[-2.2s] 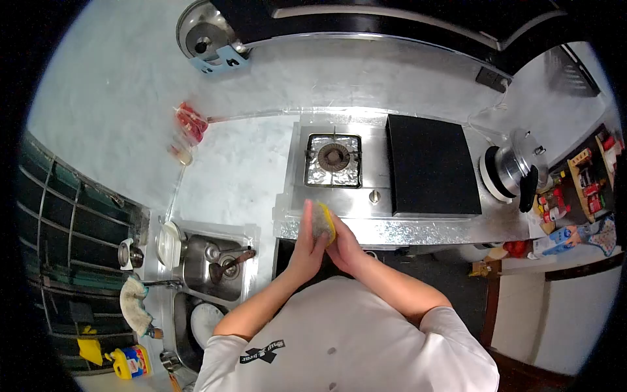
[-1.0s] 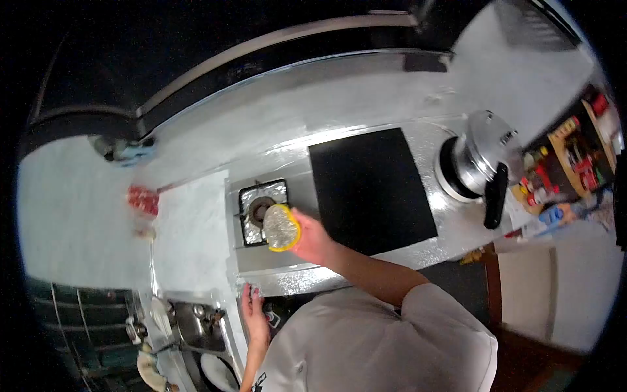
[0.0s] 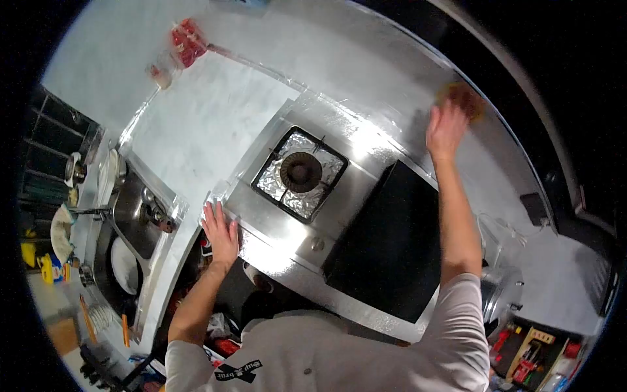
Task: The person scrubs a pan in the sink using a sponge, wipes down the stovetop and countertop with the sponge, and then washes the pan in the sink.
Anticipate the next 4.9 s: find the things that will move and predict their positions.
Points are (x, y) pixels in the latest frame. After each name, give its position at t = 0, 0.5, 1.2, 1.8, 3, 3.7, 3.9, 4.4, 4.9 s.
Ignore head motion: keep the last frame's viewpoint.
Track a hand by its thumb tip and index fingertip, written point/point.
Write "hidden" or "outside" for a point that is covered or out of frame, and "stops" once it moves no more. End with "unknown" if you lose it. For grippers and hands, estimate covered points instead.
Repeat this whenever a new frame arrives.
yellow-edged silver scouring sponge: (461, 103) (390, 39) (337, 13) (325, 24) (346, 108) (313, 87) (309, 82) (420, 146) (471, 202)
left hand: (232, 223)/(218, 202) (225, 211)/(213, 194) (216, 201)/(205, 183) unknown
right hand: (434, 109)/(448, 97) (394, 66)/(374, 41) (345, 36)/(328, 16) (332, 41)/(312, 24) (356, 118)/(342, 107) (324, 100)/(309, 89) (320, 94)/(308, 82) (428, 165)/(421, 152) (474, 196)/(471, 197)

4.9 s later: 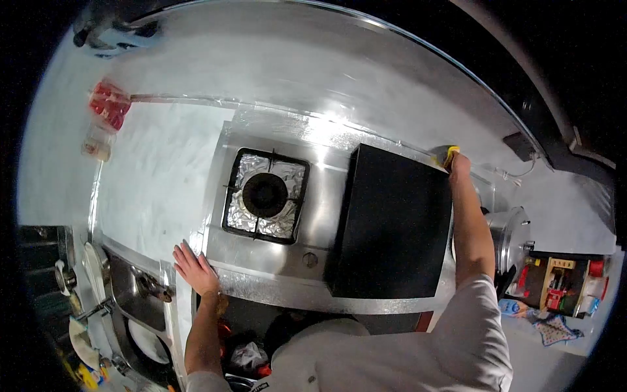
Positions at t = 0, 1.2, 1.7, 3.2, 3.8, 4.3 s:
yellow-edged silver scouring sponge: (452, 157) (455, 143) (389, 93) (262, 37) (218, 136) (202, 223)
right hand: (453, 150)/(449, 152) (462, 138)/(456, 136) (402, 97)/(398, 98) (266, 49)/(262, 40) (228, 125)/(210, 127) (215, 197)/(189, 197)

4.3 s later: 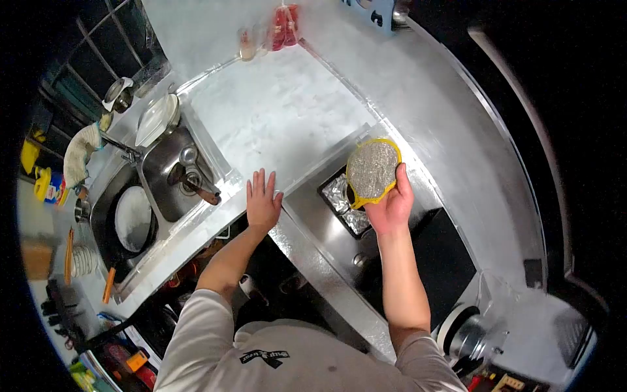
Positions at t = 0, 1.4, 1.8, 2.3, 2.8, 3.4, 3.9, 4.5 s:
yellow-edged silver scouring sponge: (373, 171) (142, 264) (116, 229) (131, 218) (126, 219) (129, 226) (120, 219) (131, 220)
left hand: (281, 193)/(274, 173) (130, 266)/(138, 256) (116, 230)/(118, 227) (140, 228)/(132, 214) (129, 222)/(129, 220) (130, 231)/(130, 219) (122, 225)/(122, 212) (131, 226)/(131, 222)
right hand: (405, 164)/(380, 149) (164, 253)/(166, 250) (171, 238)/(178, 233) (173, 261)/(180, 257) (172, 264)/(182, 259) (171, 267)/(179, 259) (170, 263)/(177, 255) (174, 267)/(180, 258)

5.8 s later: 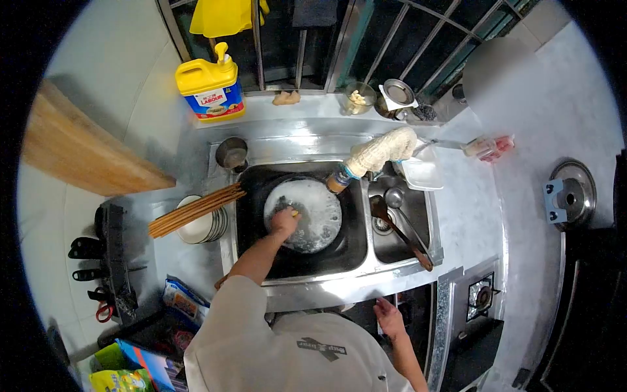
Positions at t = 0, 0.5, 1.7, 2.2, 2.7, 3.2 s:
left hand: (295, 216)/(293, 212) (288, 210)/(286, 212) (296, 206)/(291, 206) stops
right hand: (375, 308)/(379, 299) (378, 307)/(380, 299) (376, 302)/(379, 289) (380, 297)/(380, 288) (379, 296)/(379, 286) unknown

